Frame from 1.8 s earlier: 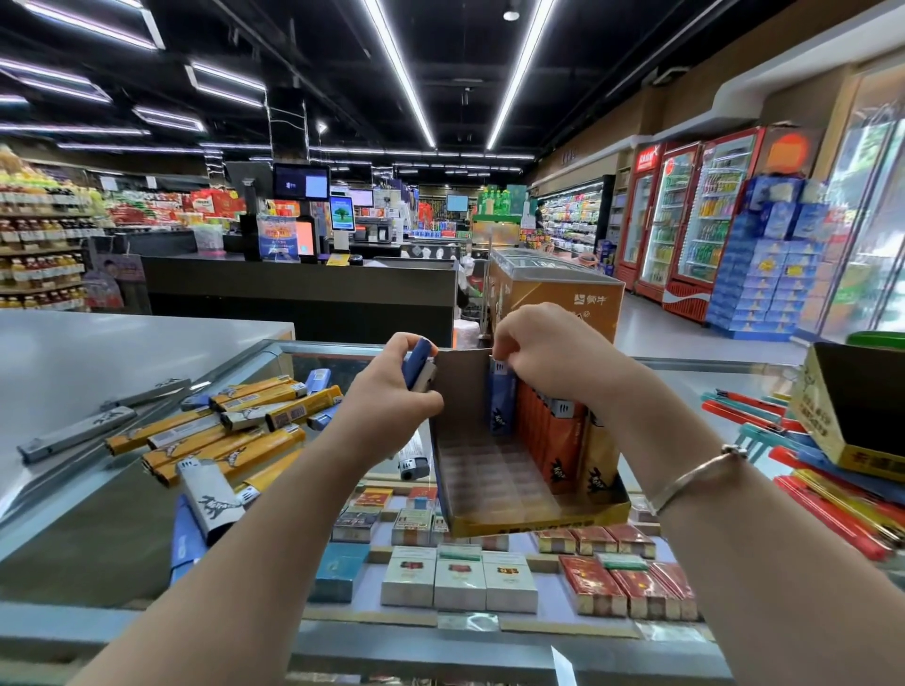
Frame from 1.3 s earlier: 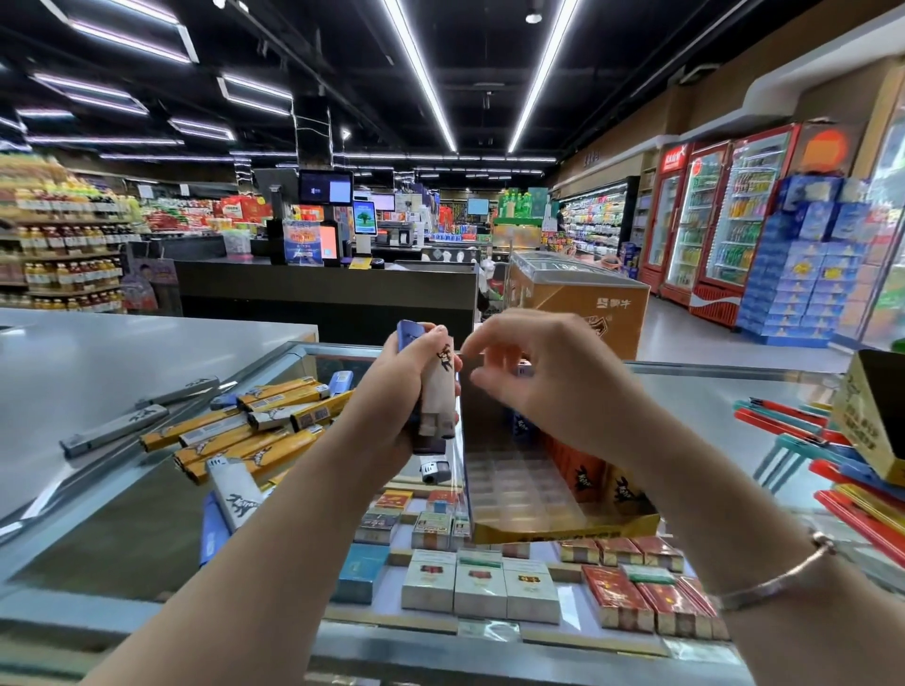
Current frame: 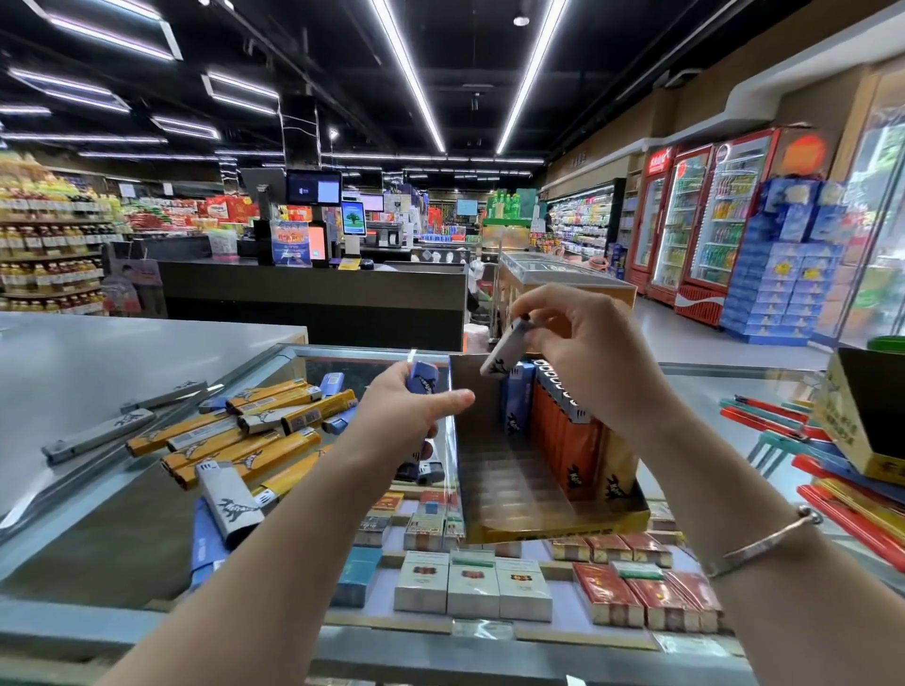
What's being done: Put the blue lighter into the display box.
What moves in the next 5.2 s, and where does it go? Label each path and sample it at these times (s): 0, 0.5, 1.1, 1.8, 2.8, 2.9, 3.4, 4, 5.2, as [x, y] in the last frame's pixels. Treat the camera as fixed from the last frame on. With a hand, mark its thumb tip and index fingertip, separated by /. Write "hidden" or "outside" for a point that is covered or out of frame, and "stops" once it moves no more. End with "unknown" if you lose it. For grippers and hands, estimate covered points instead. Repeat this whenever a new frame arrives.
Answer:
white lighter: [506, 348] [487, 393] [489, 397] hidden [488, 397] stops
blue lighter: [421, 378] [431, 387] [432, 386] [408, 381] [511, 375] [518, 396] [516, 407] [517, 412] hidden
blue lighter: hidden hidden hidden hidden [422, 393] [424, 395] [428, 395] [444, 354] [526, 412]
left hand: [470, 391]/[450, 380] [461, 413]/[462, 398] [465, 413]/[465, 397] [391, 312]/[425, 318] [465, 402]/[440, 356] [465, 405]/[447, 360] [468, 403]/[456, 368] [464, 367]/[477, 318] [455, 484]/[458, 433]
right hand: [526, 328]/[505, 309] [499, 352]/[466, 345] [496, 357]/[478, 358] [422, 411]/[416, 373] [524, 343]/[503, 322] [527, 351]/[496, 343] [526, 367]/[485, 358] [452, 336]/[460, 342] [531, 367]/[499, 367]

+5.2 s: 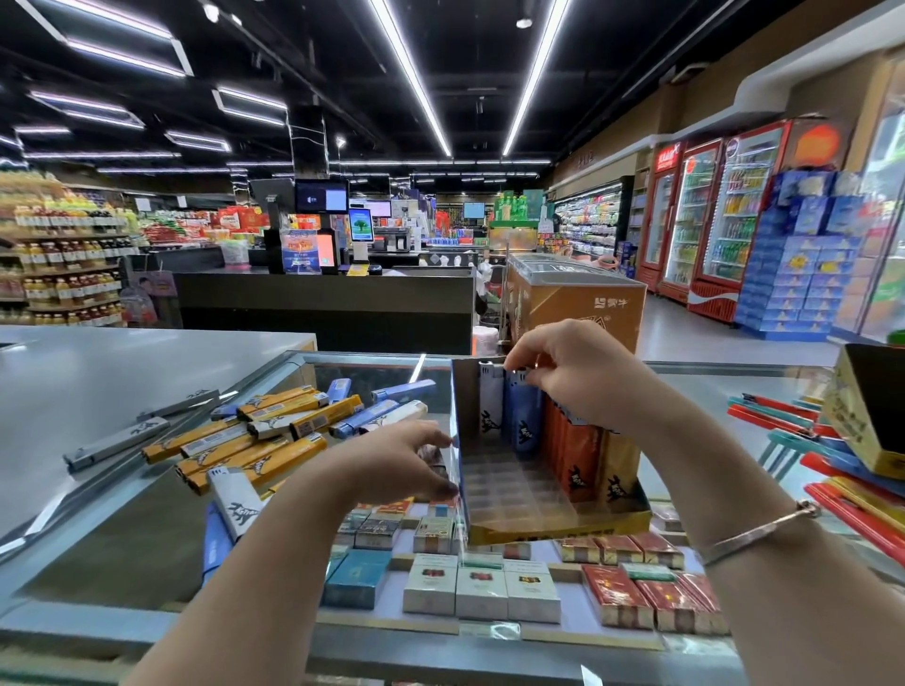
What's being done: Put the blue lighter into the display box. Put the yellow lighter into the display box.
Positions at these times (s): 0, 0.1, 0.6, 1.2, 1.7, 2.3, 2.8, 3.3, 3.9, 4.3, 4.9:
cardboard lighter display box: [542, 463] [542, 463] [542, 463] [542, 463] [542, 463] [531, 456] [528, 457] [533, 456] [531, 453] [507, 453] [506, 452]
blue lighter: [525, 414] [523, 416] [506, 419] stops
white lighter: [434, 458] [435, 457] [416, 438] [431, 352] [497, 320] [489, 397] [484, 405] [486, 406] [469, 405] stops
left hand: [458, 487]/[462, 436] [460, 475]/[461, 443] [401, 457]/[435, 425] [414, 367]/[421, 351] [473, 379]/[440, 339] [459, 442]/[463, 371] [455, 435]/[458, 371] [465, 433]/[457, 372] [459, 423]/[456, 381] [333, 481]/[298, 413] [298, 458]/[329, 401]
right hand: [531, 369]/[499, 370] [531, 373]/[497, 374] [525, 375]/[499, 376] [506, 360]/[489, 346] [494, 351]/[493, 313] [490, 356]/[470, 346] [484, 357]/[468, 360] [481, 379]/[466, 353] [540, 382]/[531, 371] [524, 383]/[515, 372] [527, 378]/[518, 373]

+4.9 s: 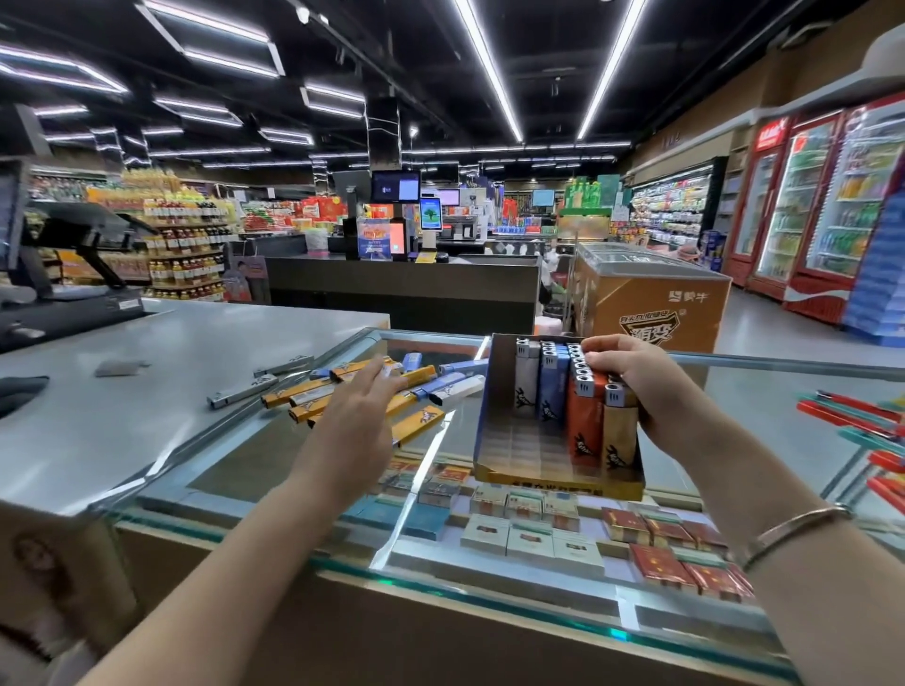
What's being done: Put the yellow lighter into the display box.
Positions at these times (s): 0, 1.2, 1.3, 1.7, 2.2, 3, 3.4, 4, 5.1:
yellow lighter: hidden hidden hidden hidden [395, 389] [498, 333] [514, 320] [514, 333] [502, 376]
yellow lighter: hidden hidden hidden hidden hidden [507, 384] [507, 366] [446, 354] [447, 360]
blue lighter: hidden hidden hidden hidden [380, 374] [472, 357] [475, 353] [426, 365] [423, 373]
white lighter: hidden hidden hidden hidden [386, 320] [445, 315] [452, 315] hidden hidden
yellow lighter: hidden hidden hidden hidden [370, 327] [436, 323] [441, 323] hidden hidden
white lighter: hidden [440, 392] [440, 390] [439, 386] [446, 413] stops
left hand: [381, 410]/[407, 366] [437, 422]/[419, 385] [432, 423]/[419, 385] [420, 415]/[408, 357] [415, 354]/[389, 337] [497, 318]/[500, 320] [496, 305]/[502, 317] [431, 325]/[430, 339] [430, 338]/[422, 356]
right hand: [582, 357]/[574, 352] [582, 356]/[572, 349] [582, 356]/[572, 348] [582, 356]/[573, 349] [582, 356]/[574, 349] [529, 374]/[488, 349] [547, 332]/[518, 311] [527, 311]/[517, 295] [499, 344]/[497, 339]

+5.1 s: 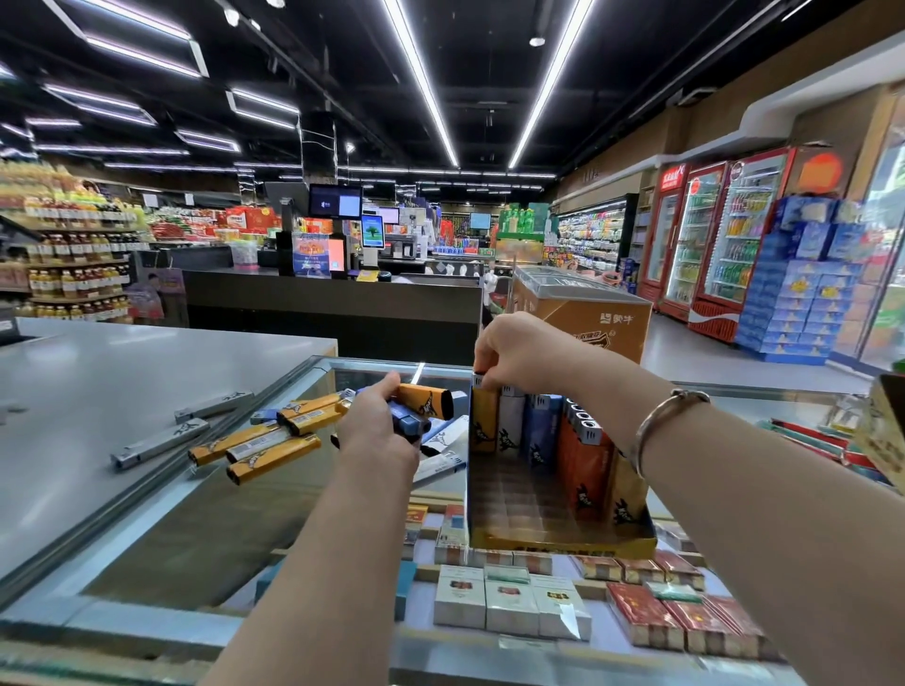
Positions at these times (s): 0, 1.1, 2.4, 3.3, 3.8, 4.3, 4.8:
yellow lighter: [423, 400] [530, 371] [487, 410] [499, 343] [485, 412] stops
blue lighter: [404, 420] [490, 390] [446, 428] stops
white lighter: hidden [473, 313] [448, 370] stops
yellow lighter: hidden [456, 345] [435, 379] stops
left hand: [403, 375]/[395, 396] [526, 352]/[504, 314] [478, 414]/[463, 389] [483, 412]/[466, 383] stops
right hand: [482, 381]/[477, 375] [508, 382]/[492, 321] [489, 367]/[478, 370] [503, 307]/[498, 298] [497, 360]/[481, 364] [500, 361]/[484, 372] [508, 359]/[474, 373]

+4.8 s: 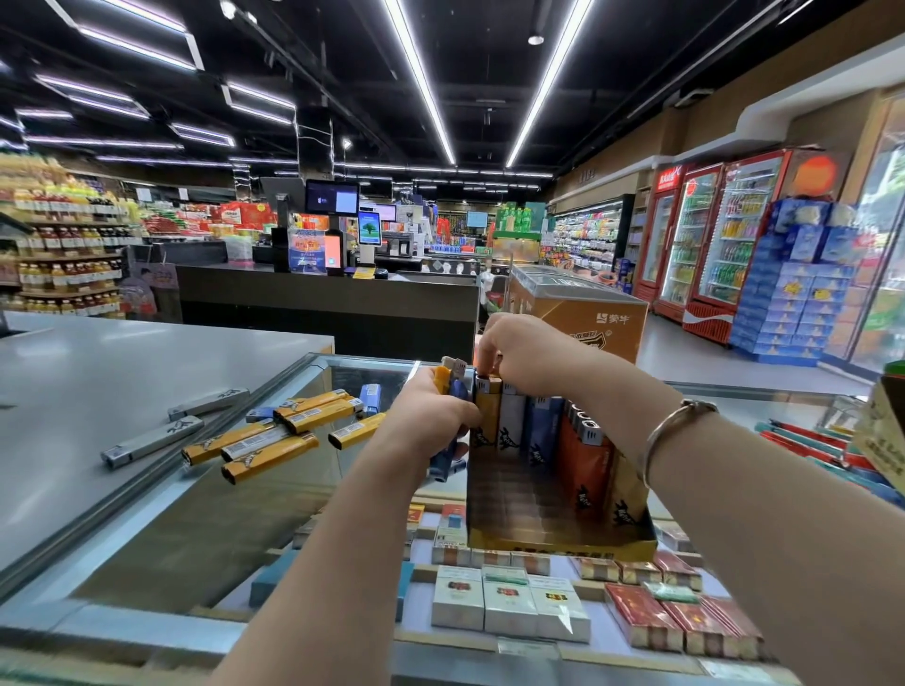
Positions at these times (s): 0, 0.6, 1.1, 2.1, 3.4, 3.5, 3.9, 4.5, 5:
yellow lighter: [486, 412] hidden hidden hidden [507, 418] stops
blue lighter: [450, 426] [486, 400] [556, 418] [582, 375] [554, 440] stops
white lighter: [454, 368] [475, 329] [519, 340] [533, 338] [472, 381] [470, 381] [492, 367] [524, 442] [540, 389]
yellow lighter: [440, 379] [456, 347] [503, 405] [506, 391] [456, 397] [454, 398] [448, 413] [474, 447] [443, 395]
left hand: [483, 409]/[471, 387] [487, 318]/[499, 351] [527, 337]/[544, 348] [567, 372]/[561, 337] [486, 419]/[475, 385] [485, 417]/[474, 383] [505, 400]/[506, 376] [538, 434]/[555, 435] [496, 414]/[475, 411]
right hand: [510, 358]/[475, 372] [531, 365]/[522, 356] [517, 400]/[531, 361] [560, 351]/[541, 365] [535, 403]/[517, 395] [537, 405]/[522, 404] [545, 379]/[532, 374] [531, 419]/[520, 394] [548, 397]/[560, 373]

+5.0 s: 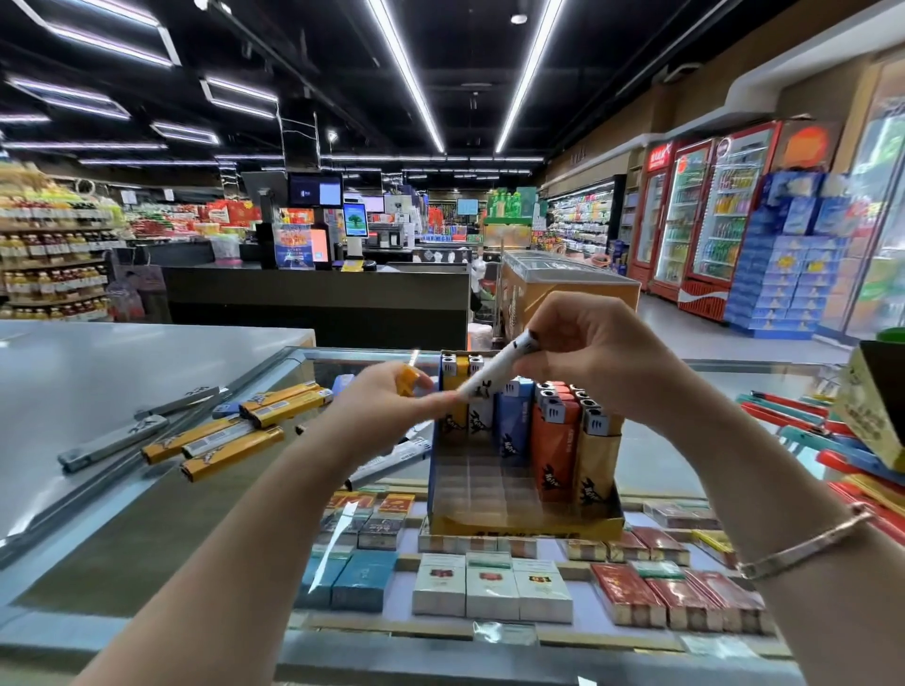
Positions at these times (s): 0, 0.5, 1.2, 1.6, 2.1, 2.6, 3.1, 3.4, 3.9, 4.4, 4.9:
white lighter: [496, 368] [477, 404] stops
yellow lighter: [407, 380] [418, 397] [400, 397] [442, 363] [460, 367] [452, 400] stops
bunch of yellow lighters: [284, 403] [284, 403] [284, 403] [284, 403] [284, 403] [284, 403] [284, 403] [284, 403] [305, 396] [354, 407] hidden
left hand: [462, 397]/[441, 396] [448, 428]/[449, 396] [432, 394]/[438, 372] [479, 391]/[481, 347] [451, 456]/[457, 389] [451, 457]/[455, 385] [458, 450]/[459, 391] [391, 369]/[388, 346] [325, 408]/[286, 404] [374, 417]/[345, 416] [405, 432]/[365, 410]
right hand: [509, 376]/[520, 351] [468, 369]/[459, 354] [478, 351]/[455, 343] [448, 358]/[445, 340] [468, 344]/[466, 327] [444, 363]/[442, 355] [456, 371]/[437, 340] [493, 362]/[497, 365] [510, 343]/[512, 368] [548, 363]/[533, 383] [546, 364]/[534, 382]

